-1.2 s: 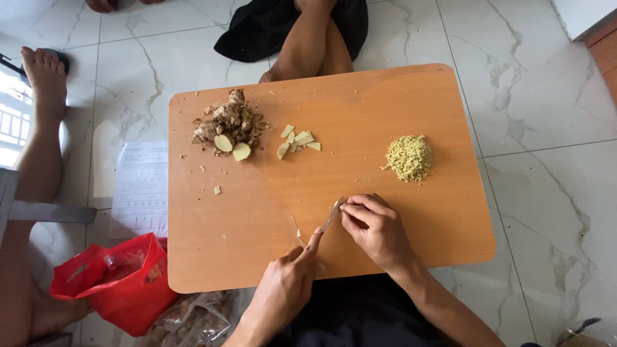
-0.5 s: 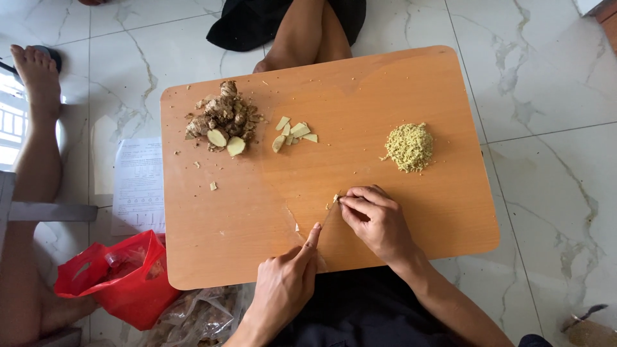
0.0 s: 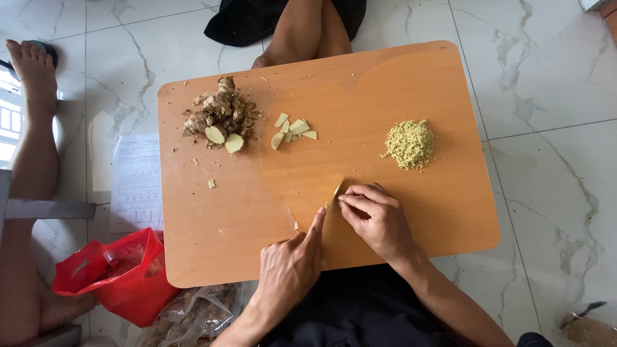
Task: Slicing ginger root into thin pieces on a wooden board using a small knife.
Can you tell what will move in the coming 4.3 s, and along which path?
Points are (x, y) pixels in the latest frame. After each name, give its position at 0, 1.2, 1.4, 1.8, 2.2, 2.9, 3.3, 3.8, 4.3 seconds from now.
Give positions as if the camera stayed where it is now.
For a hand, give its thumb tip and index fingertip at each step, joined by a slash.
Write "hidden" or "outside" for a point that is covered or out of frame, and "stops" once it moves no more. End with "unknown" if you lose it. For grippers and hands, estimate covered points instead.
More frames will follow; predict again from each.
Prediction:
left hand: (317, 241)/(319, 206) (320, 241)/(322, 210) (320, 236)/(324, 206) (310, 243)/(315, 216) (299, 224)/(316, 211) (297, 213)/(316, 201) (296, 213)/(315, 202) (298, 211)/(315, 201) (302, 211)/(315, 201)
right hand: (343, 205)/(341, 196) (344, 205)/(342, 197) (345, 204)/(344, 197) (347, 199)/(346, 192) (352, 193)/(350, 193) (353, 188)/(353, 190) (353, 188)/(352, 189) (357, 184)/(351, 188) (360, 186)/(352, 189)

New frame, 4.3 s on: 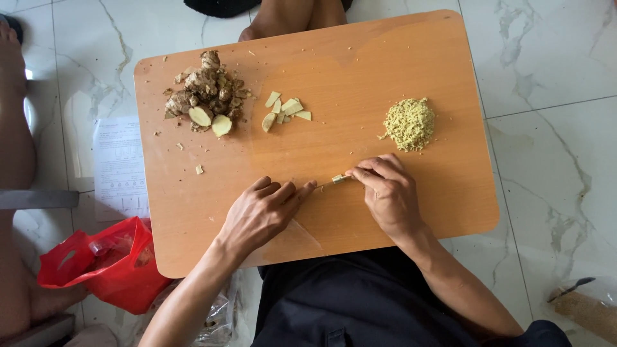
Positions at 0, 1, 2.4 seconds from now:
right hand: (358, 169)/(350, 171) (362, 168)/(349, 170) (340, 183)/(337, 173)

